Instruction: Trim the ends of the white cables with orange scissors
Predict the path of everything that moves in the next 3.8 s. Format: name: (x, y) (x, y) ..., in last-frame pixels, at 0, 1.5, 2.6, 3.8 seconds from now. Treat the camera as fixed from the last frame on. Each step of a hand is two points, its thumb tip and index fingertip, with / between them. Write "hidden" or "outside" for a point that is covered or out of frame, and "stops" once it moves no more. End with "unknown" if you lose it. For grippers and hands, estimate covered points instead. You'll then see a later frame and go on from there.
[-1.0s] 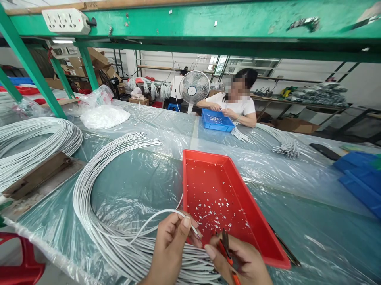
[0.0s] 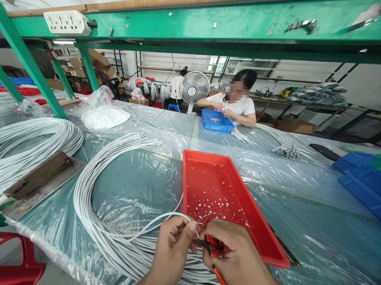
orange-handled scissors: (211, 250) hidden (231, 251) (226, 242)
white cable: (160, 217) (159, 205) (159, 206) (161, 218)
left hand: (199, 220)/(200, 238) (188, 211)/(195, 230) (187, 213)/(195, 231) (193, 223)/(204, 240)

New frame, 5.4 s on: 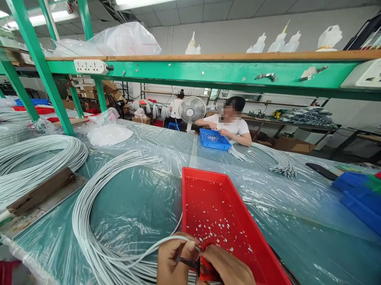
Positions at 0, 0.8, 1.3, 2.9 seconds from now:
orange-handled scissors: hidden (223, 266) (238, 262) (236, 252)
white cable: (160, 242) (171, 237) (167, 248) (166, 252)
left hand: (192, 239)/(200, 248) (200, 239)/(210, 247) (208, 246)/(218, 247) (207, 246)/(218, 256)

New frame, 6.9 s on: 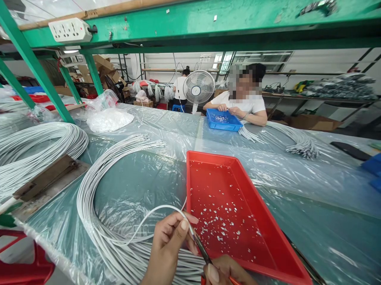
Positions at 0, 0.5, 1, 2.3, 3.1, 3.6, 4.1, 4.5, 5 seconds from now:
orange-handled scissors: hidden hidden (235, 262) (222, 267) (227, 262) (225, 265) (243, 260) (245, 237) (246, 264)
white cable: (156, 208) (155, 208) (165, 231) (169, 244) (170, 233) (168, 243) (169, 226) (173, 222) (172, 223)
left hand: (189, 216)/(199, 224) (188, 214)/(197, 223) (196, 232)/(203, 231) (204, 238)/(210, 238) (204, 234)/(209, 235) (204, 241)/(209, 245) (201, 228)/(206, 233) (203, 230)/(214, 240) (204, 232)/(213, 241)

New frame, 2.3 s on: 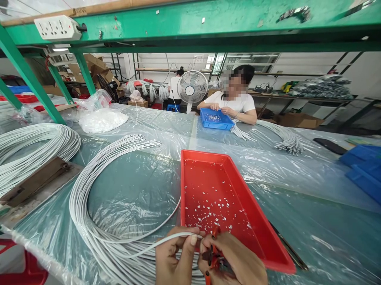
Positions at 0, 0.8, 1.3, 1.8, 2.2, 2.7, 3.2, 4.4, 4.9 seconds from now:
orange-handled scissors: (213, 260) (217, 255) (215, 257) (232, 251) (234, 230) (234, 254) (238, 256) (216, 257) (234, 252)
white cable: (162, 241) (163, 231) (162, 241) (162, 224) (166, 220) (164, 221) (166, 224) (164, 238) (168, 227)
left hand: (196, 233)/(201, 233) (195, 229)/(200, 230) (196, 236)/(201, 239) (193, 223)/(198, 228) (195, 225)/(204, 234) (195, 228)/(203, 236) (198, 228)/(203, 227) (205, 239)/(216, 236) (205, 236)/(213, 236)
right hand: (208, 247)/(204, 249) (212, 245)/(206, 240) (211, 245)/(208, 247) (227, 237)/(222, 240) (223, 221)/(222, 214) (208, 243)/(208, 247) (218, 232)/(220, 240) (219, 251)/(218, 258) (221, 245)/(227, 252)

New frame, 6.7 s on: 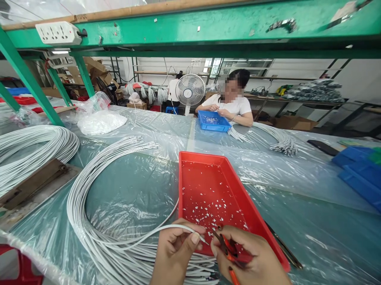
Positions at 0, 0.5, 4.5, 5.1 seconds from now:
orange-handled scissors: (228, 255) (225, 254) hidden (211, 250)
white cable: (166, 226) (165, 231) (154, 215) (157, 231)
left hand: (200, 233)/(206, 232) (200, 236)/(208, 235) (188, 225)/(194, 217) (192, 235)/(197, 223)
right hand: (217, 249)/(222, 260) (207, 246)/(212, 254) unknown

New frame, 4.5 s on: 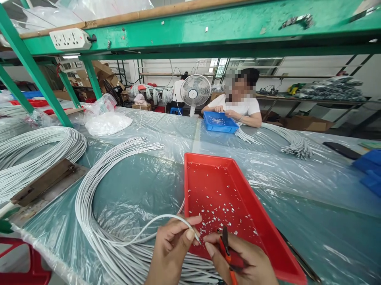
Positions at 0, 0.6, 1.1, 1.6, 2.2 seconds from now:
orange-handled scissors: hidden (220, 256) (218, 261) (233, 258) (229, 259)
white cable: (161, 217) (164, 233) (164, 240) (167, 224) (167, 235)
left hand: (196, 229)/(202, 221) (200, 239)/(206, 228) (202, 241)/(212, 231) (202, 232)/(207, 227) (201, 242)/(205, 240)

